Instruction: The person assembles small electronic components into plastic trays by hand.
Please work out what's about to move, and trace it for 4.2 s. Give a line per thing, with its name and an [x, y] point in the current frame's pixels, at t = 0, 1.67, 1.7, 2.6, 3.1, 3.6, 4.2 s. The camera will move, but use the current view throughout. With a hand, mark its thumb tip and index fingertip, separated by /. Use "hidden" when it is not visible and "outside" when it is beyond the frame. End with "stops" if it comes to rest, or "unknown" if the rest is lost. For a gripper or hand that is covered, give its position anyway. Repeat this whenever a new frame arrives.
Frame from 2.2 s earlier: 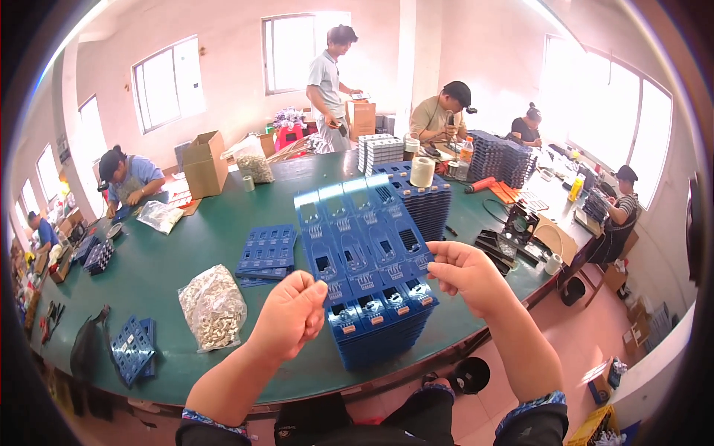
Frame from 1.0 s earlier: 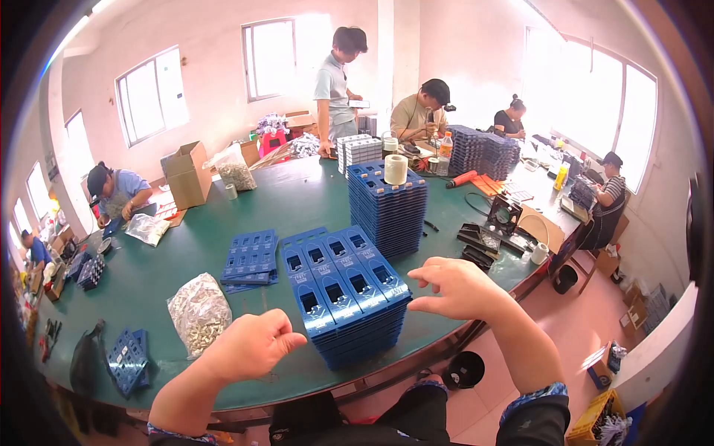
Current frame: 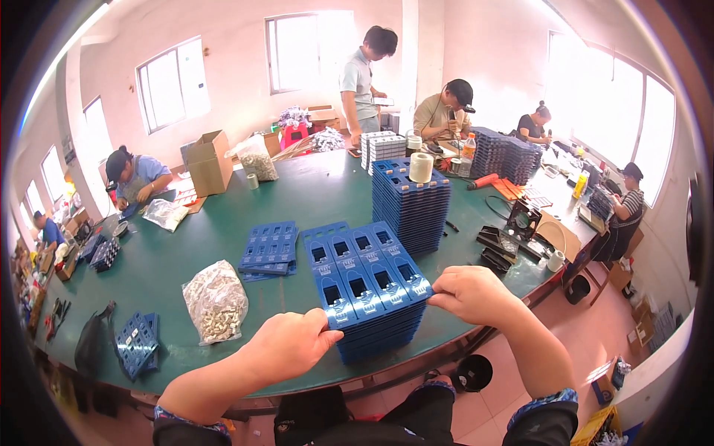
blue circuit board panel: [366, 271] [325, 270] stops
handful of small white connectors: hidden hidden hidden [300, 344] [291, 346] [287, 347] [286, 334]
small white connector: hidden [292, 332] [293, 330] [334, 267] stops
left hand: [338, 336]/[315, 336] [276, 321]/[296, 334] [276, 319]/[295, 331] [304, 322]/[310, 318] [296, 321]/[301, 322] [288, 320]/[297, 323] [284, 309]/[297, 313]
right hand: [432, 301]/[438, 297] [293, 342]/[288, 330] [293, 341]/[288, 329] [339, 264]/[343, 264] [338, 270]/[344, 269] [340, 273]/[342, 269] [353, 283]/[336, 274]

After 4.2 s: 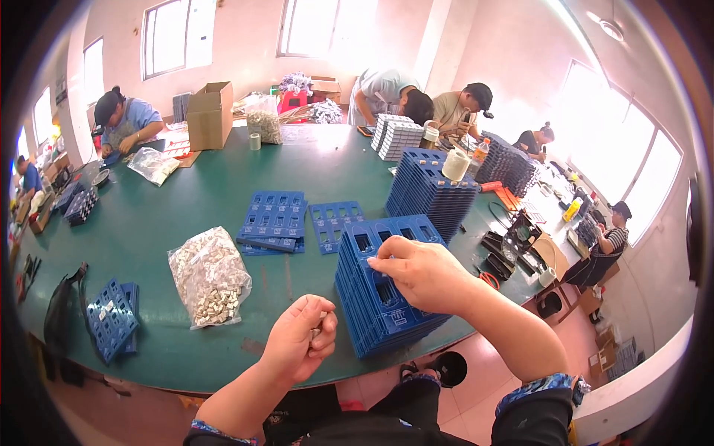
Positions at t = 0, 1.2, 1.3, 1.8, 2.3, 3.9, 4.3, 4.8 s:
handful of small white connectors: [316, 329] [331, 328] [332, 330] [345, 337] hidden hidden [317, 324] [318, 326]
small white connector: hidden hidden hidden [361, 307] [371, 294] [396, 258] stops
left hand: [314, 300]/[330, 305] [330, 291]/[353, 295] [327, 292]/[355, 296] [346, 298]/[364, 310] [359, 289]/[370, 299] unknown
right hand: [394, 277]/[376, 266] [400, 273]/[384, 264] [397, 277]/[383, 266] [371, 313]/[364, 303] [380, 301]/[374, 291] [404, 257]/[402, 257] stops

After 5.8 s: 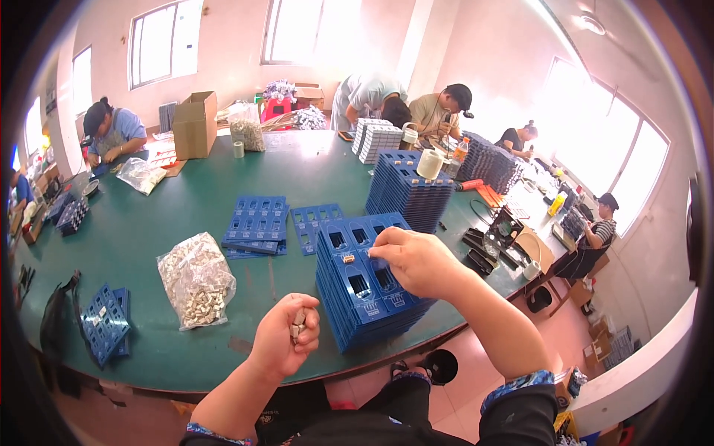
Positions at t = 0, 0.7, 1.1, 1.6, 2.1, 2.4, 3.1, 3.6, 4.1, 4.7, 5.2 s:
handful of small white connectors: [298, 326] [309, 329] [316, 331] [314, 331] [309, 329] [306, 329] [305, 332] [303, 340] [297, 342] stops
small white connector: hidden hidden hidden hidden hidden [328, 298] [402, 231] [390, 247] stops
left hand: [299, 301]/[312, 302] [348, 325]/[360, 307] [306, 290]/[343, 298] [301, 289]/[337, 299] [323, 301]/[335, 308] [313, 295]/[329, 307] [317, 307]/[329, 311] [311, 319]/[320, 318] [309, 321]/[317, 319] [302, 321]/[310, 320] [305, 325]/[312, 324]
right hand: [392, 262]/[375, 255] [392, 265]/[373, 256] [357, 296]/[345, 283] [327, 324]/[323, 317] [338, 311]/[341, 306] [339, 294]/[343, 293] [406, 238]/[405, 236] [397, 249]/[397, 246] [397, 248]/[398, 246] [401, 252]/[397, 247] [404, 263]/[390, 255]

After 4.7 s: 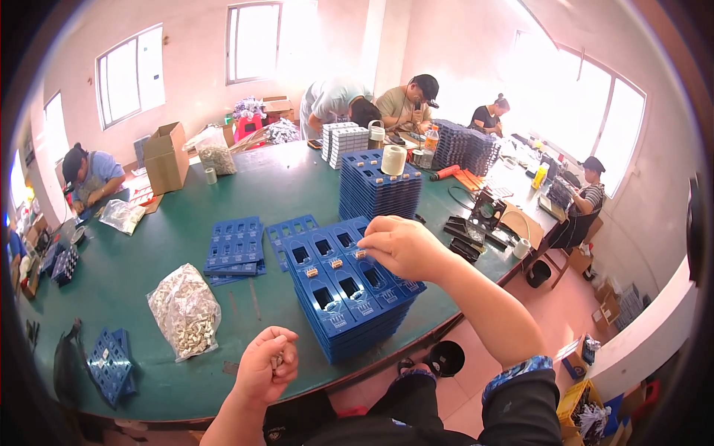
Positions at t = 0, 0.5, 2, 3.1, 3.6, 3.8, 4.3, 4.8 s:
left hand: [281, 339]/[289, 337] [285, 343]/[292, 341] [308, 350]/[311, 333] [320, 316]/[296, 287] [320, 317]/[296, 287] [318, 316]/[294, 287] [319, 316]/[296, 286] [314, 327]/[286, 293]
right hand: [369, 256]/[364, 251] [374, 266]/[359, 260] [404, 271]/[397, 252] [406, 273]/[400, 262] [403, 272]/[399, 263] [401, 271]/[397, 261] [402, 274]/[399, 264] [419, 273]/[418, 258]

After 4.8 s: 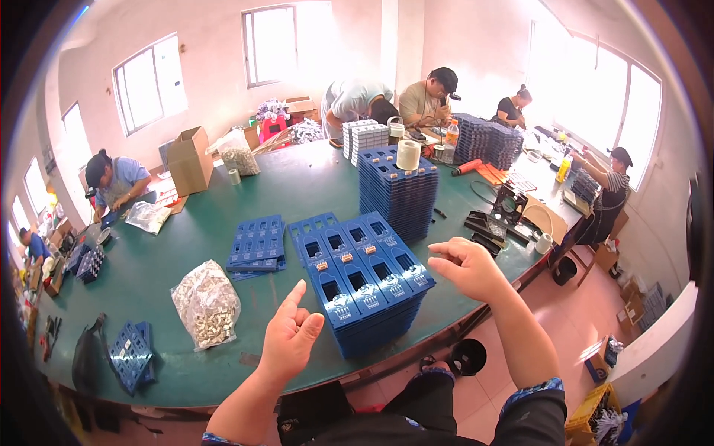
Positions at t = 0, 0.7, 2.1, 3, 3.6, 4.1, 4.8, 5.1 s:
handful of small white connectors: hidden hidden [336, 395] [355, 405] hidden hidden hidden hidden
small white connector: hidden hidden hidden [368, 379] [379, 380] [403, 344] [393, 238] [391, 240]
left hand: [324, 319]/[301, 286] [348, 332]/[333, 305] [321, 354]/[359, 364] [356, 372]/[379, 388] [369, 379]/[381, 384] [376, 379]/[390, 386] [327, 361]/[323, 332] [346, 345]/[325, 306]
right hand: [431, 268]/[432, 253] [429, 291]/[429, 279] [379, 387]/[373, 376] [374, 381]/[368, 375] [384, 383]/[378, 374] [412, 340]/[411, 335] [400, 239]/[400, 238] [399, 239]/[400, 238]

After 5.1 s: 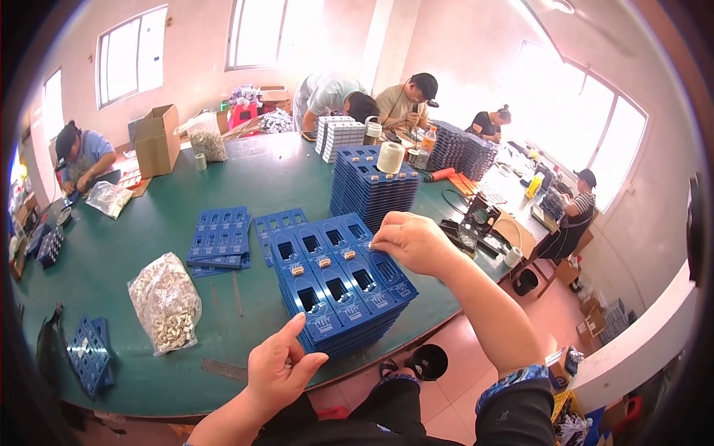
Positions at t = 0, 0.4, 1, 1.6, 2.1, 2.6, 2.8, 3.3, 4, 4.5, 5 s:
handful of small white connectors: hidden hidden hidden [312, 416] [322, 425] [332, 424] [335, 423] [344, 422] hidden hidden [340, 411]
small white connector: hidden hidden hidden hidden hidden hidden hidden [354, 412] [372, 397] [403, 288] [400, 287]
right hand: [379, 245]/[379, 243] [381, 252]/[380, 248] [389, 256]/[372, 249] [321, 417]/[317, 411] [333, 426]/[330, 423] [338, 435]/[325, 424] [342, 435]/[331, 424] [363, 415]/[358, 410] [379, 400]/[379, 395] [413, 289]/[413, 285] [410, 289]/[411, 285]

